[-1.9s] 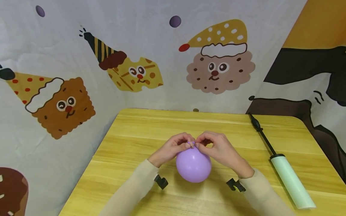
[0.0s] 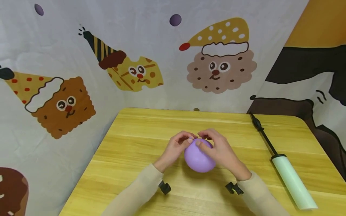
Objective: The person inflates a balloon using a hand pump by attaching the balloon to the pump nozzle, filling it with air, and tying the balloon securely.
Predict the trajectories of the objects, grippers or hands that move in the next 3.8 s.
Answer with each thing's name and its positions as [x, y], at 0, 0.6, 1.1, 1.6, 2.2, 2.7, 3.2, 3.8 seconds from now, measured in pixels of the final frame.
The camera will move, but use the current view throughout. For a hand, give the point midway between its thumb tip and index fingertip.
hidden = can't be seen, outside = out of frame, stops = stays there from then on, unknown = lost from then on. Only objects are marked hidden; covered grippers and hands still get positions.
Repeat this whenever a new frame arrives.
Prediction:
purple balloon: [200, 156] [195, 152] [196, 147] [193, 145] [158, 124] [152, 123] [151, 111] [151, 111]
left hand: [194, 140] [189, 134] [188, 135] [187, 140] [156, 120] [149, 119] [158, 122] [215, 148]
right hand: [198, 140] [194, 146] [199, 138] [200, 133] [214, 134] [217, 135] [234, 135] [267, 149]

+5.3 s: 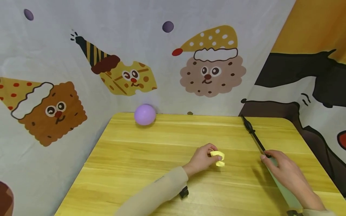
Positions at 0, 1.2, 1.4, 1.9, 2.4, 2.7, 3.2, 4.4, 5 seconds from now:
yellow balloon: [218, 157] [170, 137] [166, 139] [159, 136] [155, 134] [157, 133] [157, 132] [163, 130] [166, 132]
mint green and black hand pump: [273, 162] [273, 162] [273, 162] [276, 168] [277, 166] [271, 165] [243, 167] [229, 169] [222, 167]
left hand: [221, 156] [173, 136] [169, 137] [161, 135] [158, 133] [158, 132] [160, 130] [166, 128] [167, 130]
right hand: [264, 154] [256, 154] [267, 156] [280, 175] [283, 177] [278, 171] [250, 172] [233, 174] [227, 172]

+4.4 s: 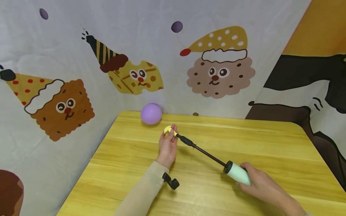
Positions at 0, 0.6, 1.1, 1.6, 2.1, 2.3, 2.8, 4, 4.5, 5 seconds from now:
yellow balloon: [169, 130] [172, 132] [175, 132] [176, 126] [172, 126] [175, 127] [179, 129] [173, 132] [158, 127] [163, 125]
mint green and black hand pump: [236, 172] [230, 169] [223, 165] [222, 162] [219, 162] [216, 162] [214, 162] [203, 159] [189, 154] [193, 155]
left hand: [172, 128] [172, 130] [176, 130] [179, 130] [180, 126] [184, 127] [189, 131] [182, 132] [165, 129] [170, 126]
right hand: [239, 177] [233, 174] [226, 170] [224, 166] [220, 167] [218, 166] [214, 164] [203, 162] [199, 167] [198, 165]

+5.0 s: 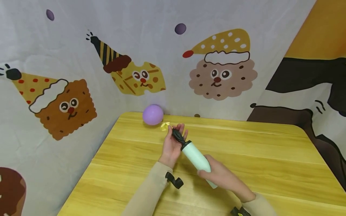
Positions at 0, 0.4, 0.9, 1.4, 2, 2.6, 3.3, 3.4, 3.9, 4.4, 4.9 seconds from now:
yellow balloon: [165, 126] [165, 125] [164, 129] [150, 120] [151, 121] [158, 122] [148, 119] [151, 120] [154, 118] [142, 118] [154, 121]
mint green and black hand pump: [195, 155] [193, 154] [190, 156] [190, 163] [191, 166] [185, 158] [190, 166] [189, 164] [184, 156] [189, 166] [185, 158]
left hand: [172, 126] [171, 126] [173, 129] [159, 126] [162, 129] [168, 130] [160, 128] [163, 130] [164, 127] [153, 126] [167, 132]
right hand: [200, 166] [197, 166] [194, 167] [198, 175] [198, 177] [192, 169] [196, 176] [196, 174] [190, 167] [196, 176] [189, 168]

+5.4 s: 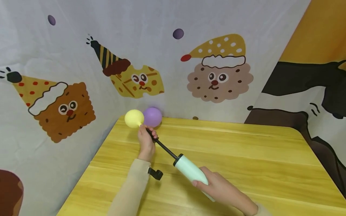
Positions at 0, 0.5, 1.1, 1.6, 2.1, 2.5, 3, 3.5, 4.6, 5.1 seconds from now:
yellow balloon: [134, 119] [144, 124] [141, 121] [129, 124] [148, 123] [142, 121] [131, 123] [148, 125] [147, 125] [141, 121]
mint green and black hand pump: [185, 167] [183, 165] [181, 163] [186, 168] [180, 160] [180, 162] [186, 171] [181, 162] [184, 166] [186, 168]
left hand: [147, 127] [157, 133] [152, 131] [143, 130] [161, 134] [154, 131] [144, 132] [162, 137] [162, 137] [155, 133]
right hand: [194, 178] [189, 173] [189, 173] [195, 177] [185, 169] [187, 172] [196, 181] [187, 171] [190, 174] [194, 177]

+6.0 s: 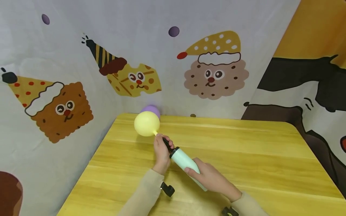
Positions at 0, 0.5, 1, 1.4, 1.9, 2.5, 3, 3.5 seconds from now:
yellow balloon: [147, 124] [136, 122] [136, 124] [143, 125] [125, 122] [142, 124] [141, 125] [133, 118]
mint green and black hand pump: [183, 161] [186, 165] [187, 167] [179, 160] [184, 169] [182, 167] [178, 162] [187, 166]
left hand: [162, 136] [151, 131] [152, 133] [159, 135] [143, 132] [155, 136] [156, 136] [147, 128]
right hand: [189, 168] [195, 173] [194, 175] [185, 167] [195, 177] [189, 174] [185, 171] [196, 175]

